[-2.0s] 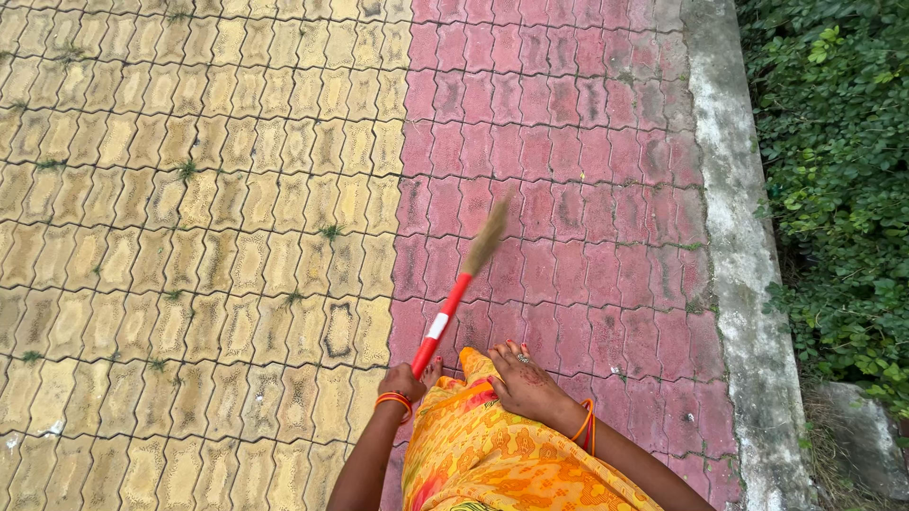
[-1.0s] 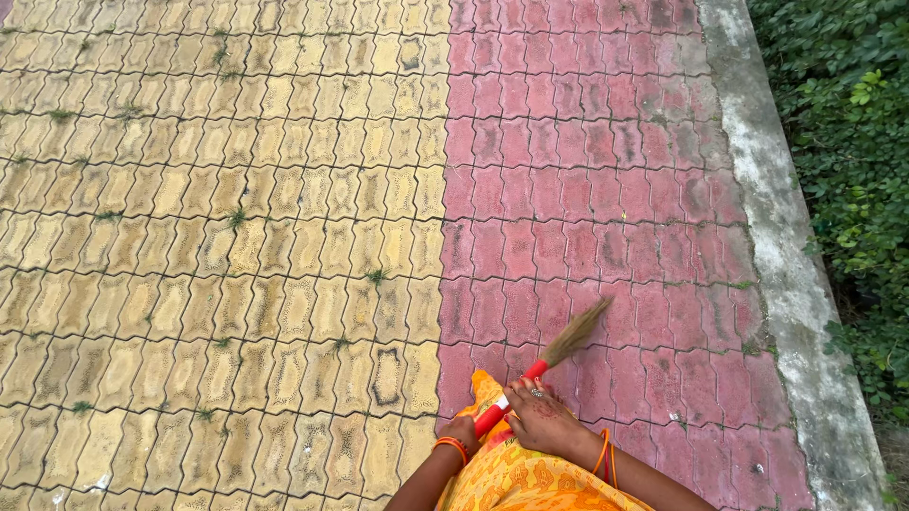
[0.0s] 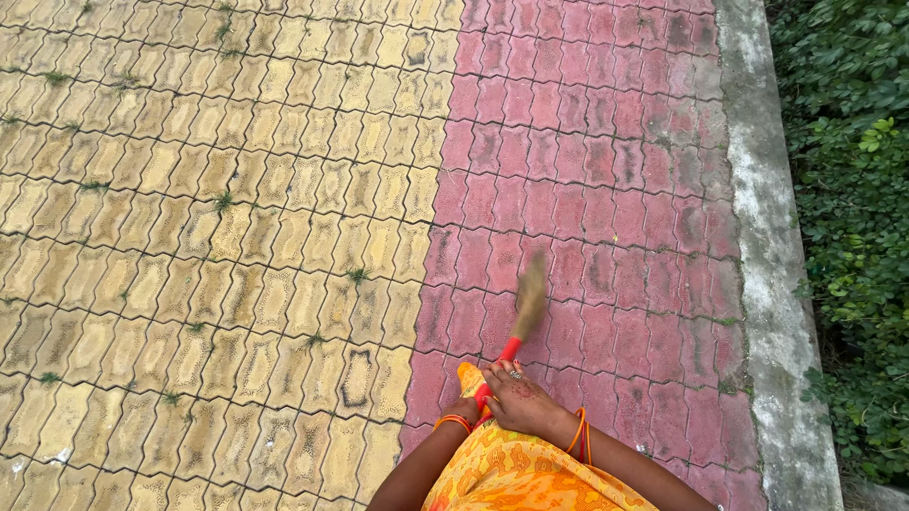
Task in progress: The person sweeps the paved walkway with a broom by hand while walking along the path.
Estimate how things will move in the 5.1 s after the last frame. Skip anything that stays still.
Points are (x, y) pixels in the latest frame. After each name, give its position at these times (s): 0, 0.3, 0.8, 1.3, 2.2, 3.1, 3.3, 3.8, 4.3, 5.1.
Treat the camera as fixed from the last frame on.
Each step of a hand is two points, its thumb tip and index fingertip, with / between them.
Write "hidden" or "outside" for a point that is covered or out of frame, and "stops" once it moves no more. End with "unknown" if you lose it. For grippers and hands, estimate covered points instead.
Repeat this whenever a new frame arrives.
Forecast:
grass broom with red handle: (513, 345) (552, 356) (414, 269) (516, 295) (393, 206) (422, 185) (384, 175) (506, 199) (489, 166) (486, 168)
left hand: (484, 409)/(477, 405) (498, 403)/(486, 394) (437, 351)/(412, 357) (502, 373)/(480, 358) (399, 283)/(394, 286) (398, 271)/(391, 266) (387, 251)/(383, 254) (496, 260)/(483, 256) (450, 241)/(442, 237) (474, 225)/(460, 220)
right hand: (488, 401)/(487, 368) (505, 387)/(496, 361) (518, 377)/(517, 346) (511, 350)/(513, 321) (477, 322)/(486, 297) (455, 294)/(463, 272) (458, 269)/(463, 247) (499, 237)/(501, 219) (498, 222)/(500, 203) (481, 199)/(489, 182)

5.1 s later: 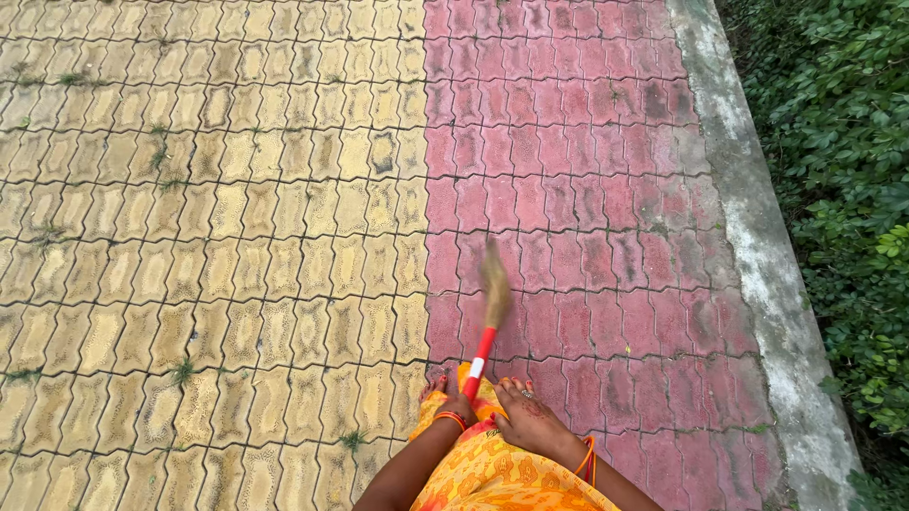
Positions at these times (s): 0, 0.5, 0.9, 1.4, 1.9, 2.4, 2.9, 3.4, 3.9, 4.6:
grass broom with red handle: (489, 334) (468, 307) (429, 325) (551, 383) (406, 322) (546, 373) (429, 277) (459, 307) (439, 267) (505, 289)
left hand: (486, 414)/(467, 400) (433, 404)/(422, 394) (451, 406)/(435, 402) (507, 462)/(493, 445) (438, 399)/(420, 400) (511, 446)/(490, 432) (411, 371)/(404, 360) (429, 377)/(425, 369) (403, 356)/(397, 347) (483, 351)/(477, 348)
right hand: (498, 419)/(502, 385) (501, 441)/(504, 405) (528, 454)/(532, 419) (534, 465)/(533, 426) (543, 464)/(544, 428) (521, 448)/(522, 417) (486, 399)/(490, 368) (455, 375)/(464, 347) (453, 352)/(456, 325) (486, 334)/(483, 307)

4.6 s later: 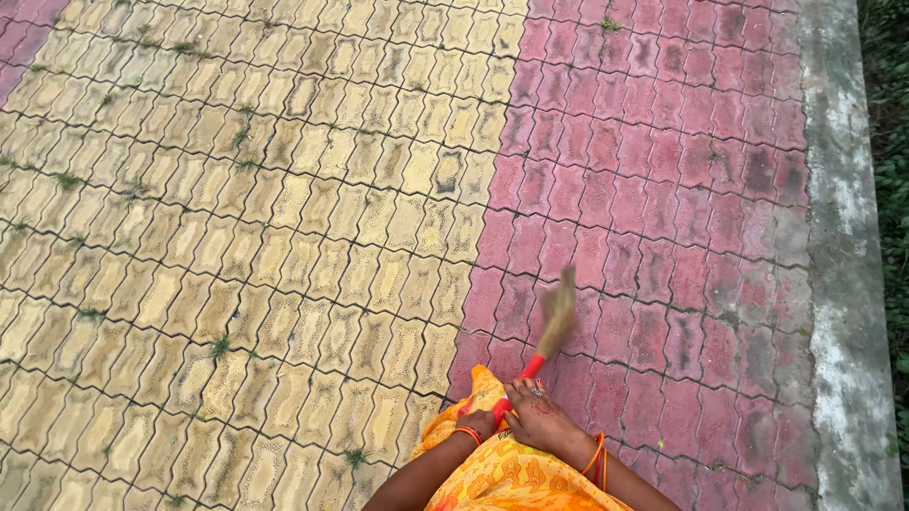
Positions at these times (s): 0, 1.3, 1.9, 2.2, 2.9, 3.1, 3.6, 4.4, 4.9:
grass broom with red handle: (538, 361) (563, 322) (411, 282) (428, 291) (560, 241) (491, 207) (559, 237) (501, 182) (562, 216)
left hand: (500, 421)/(495, 415) (521, 366)/(513, 362) (444, 373)/(428, 372) (470, 360)/(459, 362) (519, 318)/(509, 308) (488, 296)/(475, 290) (547, 304)/(535, 298) (514, 257)/(488, 264) (527, 255)/(525, 247)
right hand: (506, 416)/(510, 383) (537, 360)/(540, 332) (510, 323)/(498, 297) (531, 307)/(517, 285) (563, 282)/(553, 262) (565, 278)/(553, 260) (567, 279)/(557, 259) (582, 264)/(571, 241) (545, 232)/(545, 212)

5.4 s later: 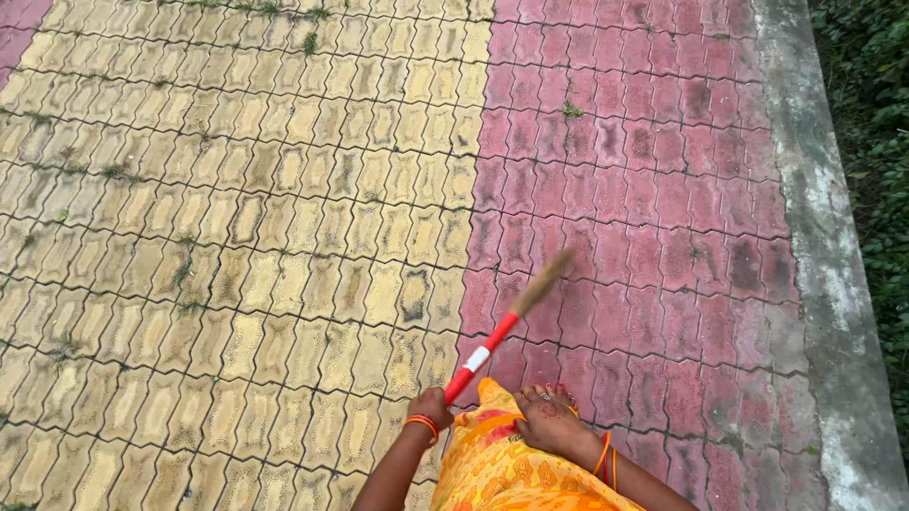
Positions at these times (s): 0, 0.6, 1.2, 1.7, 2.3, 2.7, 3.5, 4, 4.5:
grass broom with red handle: (507, 324) (532, 306) (560, 317) (517, 264) (624, 315) (491, 189) (599, 273) (504, 174) (642, 218)
left hand: (448, 409)/(443, 397) (509, 392)/(500, 382) (501, 394)/(492, 383) (521, 338)/(509, 333) (557, 355)/(544, 343) (475, 270)/(464, 267) (528, 295)/(523, 294) (512, 252)/(500, 256) (609, 276)/(592, 270)
right hand: (519, 425)/(520, 395) (551, 401)/(551, 373) (567, 389)/(563, 360) (605, 386)/(601, 357) (595, 341)/(596, 318) (577, 307)/(583, 287) (566, 282)/(571, 267) (599, 258)/(600, 243) (632, 244)/(631, 231)

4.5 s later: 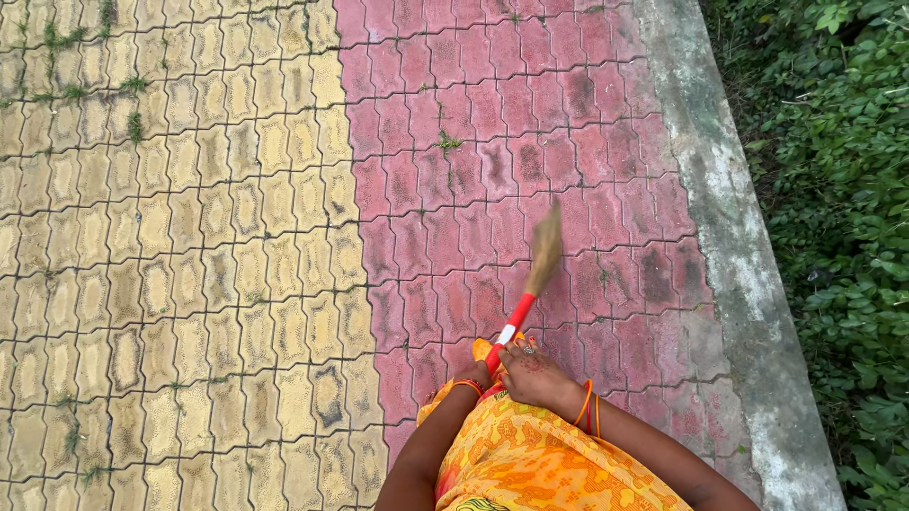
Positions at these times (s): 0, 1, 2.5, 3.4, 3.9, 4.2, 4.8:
grass broom with red handle: (527, 299) (481, 241) (457, 162) (531, 149) (455, 111) (368, 113) (505, 112)
left hand: (501, 380)/(486, 369) (475, 320)/(464, 314) (419, 258)/(410, 252) (515, 213)/(500, 211) (457, 205)/(445, 205) (419, 168)/(411, 180) (469, 162)/(460, 160)
right hand: (503, 376)/(504, 351) (508, 324)/(512, 298) (461, 242)/(463, 225) (510, 187)/(505, 172) (520, 173)/(514, 159) (524, 161)/(522, 151) (483, 131)/(483, 117)

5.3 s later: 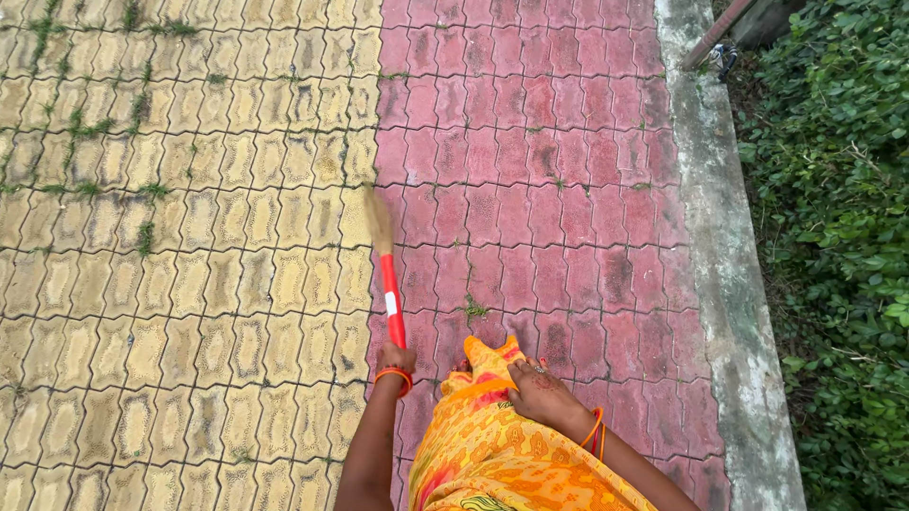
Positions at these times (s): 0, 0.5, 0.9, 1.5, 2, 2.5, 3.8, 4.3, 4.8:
grass broom with red handle: (388, 270) (488, 304) (502, 307) (400, 254) (561, 281) (454, 238) (403, 188) (536, 232) (475, 214)
left hand: (410, 352)/(402, 358) (467, 380)/(459, 369) (445, 380)/(442, 367) (434, 319)/(428, 323) (520, 334)/(508, 333) (483, 312)/(473, 319) (426, 253)/(421, 260) (516, 292)/(496, 288) (434, 287)/(421, 282)
right hand: (511, 393)/(514, 367) (490, 383)/(493, 359) (490, 374)/(494, 350) (513, 342)/(513, 319) (533, 326)/(529, 301) (559, 320)/(553, 299) (534, 282)/(533, 252) (526, 284)/(527, 261) (532, 283)/(534, 261)

